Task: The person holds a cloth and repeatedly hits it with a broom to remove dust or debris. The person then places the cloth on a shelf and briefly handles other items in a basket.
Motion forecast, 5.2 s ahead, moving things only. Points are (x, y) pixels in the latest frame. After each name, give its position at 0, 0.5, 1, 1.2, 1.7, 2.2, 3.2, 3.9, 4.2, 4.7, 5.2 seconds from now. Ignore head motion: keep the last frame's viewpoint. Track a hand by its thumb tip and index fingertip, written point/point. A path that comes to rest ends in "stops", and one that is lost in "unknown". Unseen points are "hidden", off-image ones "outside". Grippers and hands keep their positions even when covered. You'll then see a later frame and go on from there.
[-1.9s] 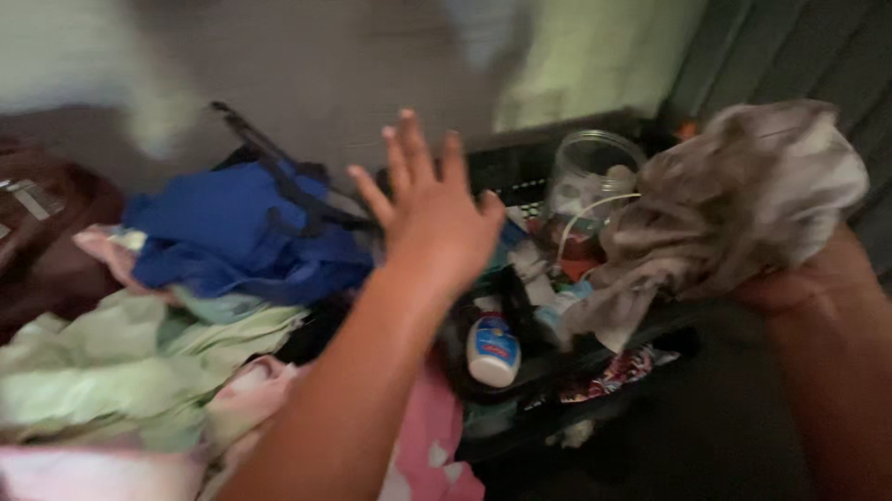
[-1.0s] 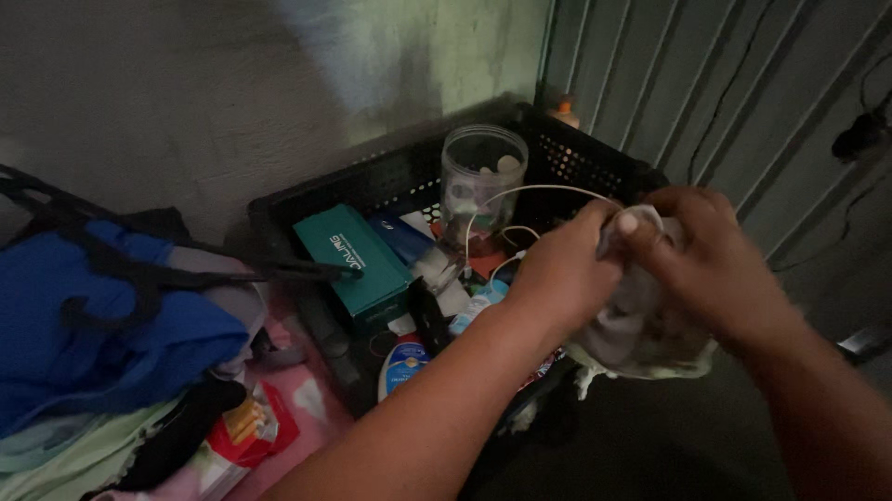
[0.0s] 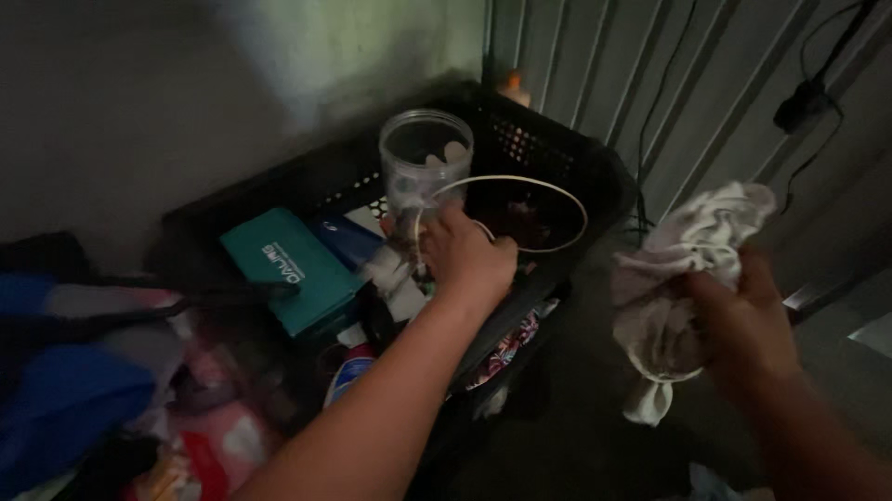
white printed cloth: (683, 285) (628, 260) (615, 270) (614, 275) (608, 274) (601, 263) (603, 286) (470, 298) (508, 314) (534, 268) (536, 290)
white charging cable: (495, 195) (493, 206) (488, 194) (495, 197) (477, 261) (452, 165) (459, 223) (421, 199) (407, 230) (395, 235) (406, 220)
left hand: (505, 242)/(448, 204) (479, 240)/(461, 235) (493, 227)/(471, 227) (504, 177)/(510, 174) (450, 202)/(437, 197) (461, 128)/(467, 136) (437, 291)/(409, 263) (402, 196)/(403, 209) (383, 221)/(376, 226) (369, 241)/(358, 225) (458, 284)/(421, 201)
right hand: (688, 270)/(703, 248) (641, 239)/(656, 213) (616, 253)/(645, 230) (615, 255)/(636, 223) (614, 253)/(643, 221) (606, 248)/(644, 222) (605, 263)/(615, 239) (495, 325)/(494, 269) (550, 303)/(514, 283) (541, 289)/(532, 247) (576, 281)/(547, 249)

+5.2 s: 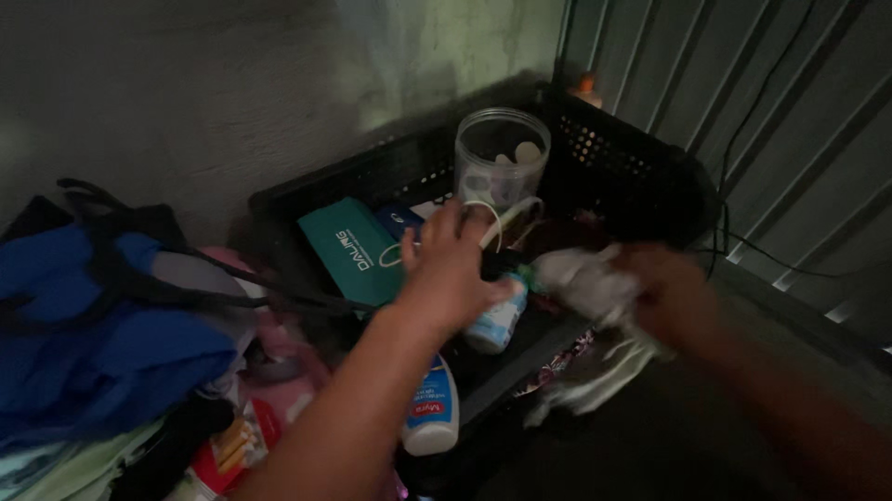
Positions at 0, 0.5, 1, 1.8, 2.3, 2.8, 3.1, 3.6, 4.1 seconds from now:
white printed cloth: (592, 306) (603, 326) (691, 398) (787, 423) (733, 366) (624, 318) (647, 301) (631, 325) (652, 295)
white charging cable: (467, 223) (467, 257) stops
left hand: (515, 292)/(485, 205) (585, 325)/(570, 247) (650, 341)/(649, 292) (804, 379)/(772, 331) (673, 416)/(680, 340) (559, 347)/(583, 282) (567, 336)/(595, 282) (593, 319)/(592, 269) (604, 321)/(599, 277)
right hand: (637, 301)/(608, 265) (605, 337)/(607, 284) (753, 397)/(781, 305) (837, 448)/(732, 417) (758, 335)/(722, 318) (619, 328)/(632, 293) (657, 336)/(650, 272) (602, 390)/(604, 315) (664, 343)/(655, 279)

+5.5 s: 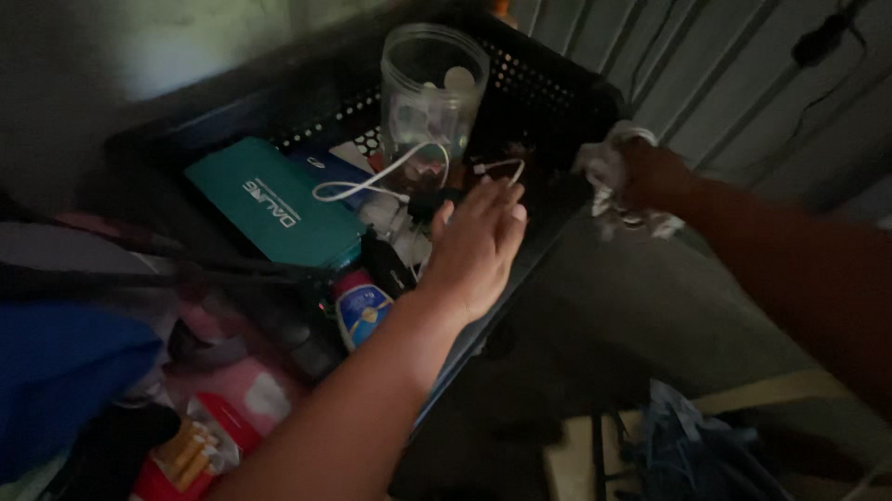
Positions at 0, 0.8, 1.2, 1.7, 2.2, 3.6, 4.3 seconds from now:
white printed cloth: (616, 178) (522, 304) (633, 243) (718, 180) (712, 212) (652, 14) (594, 66)
left hand: (519, 213)/(516, 188) (524, 222)/(526, 196) (592, 220)/(567, 186) (707, 185)/(672, 185) (672, 99)/(652, 132) outside outside
right hand: (616, 204)/(609, 143) (523, 334)/(497, 273) (669, 226)/(626, 223) (765, 164)/(705, 176) (821, 111)/(758, 119) outside outside

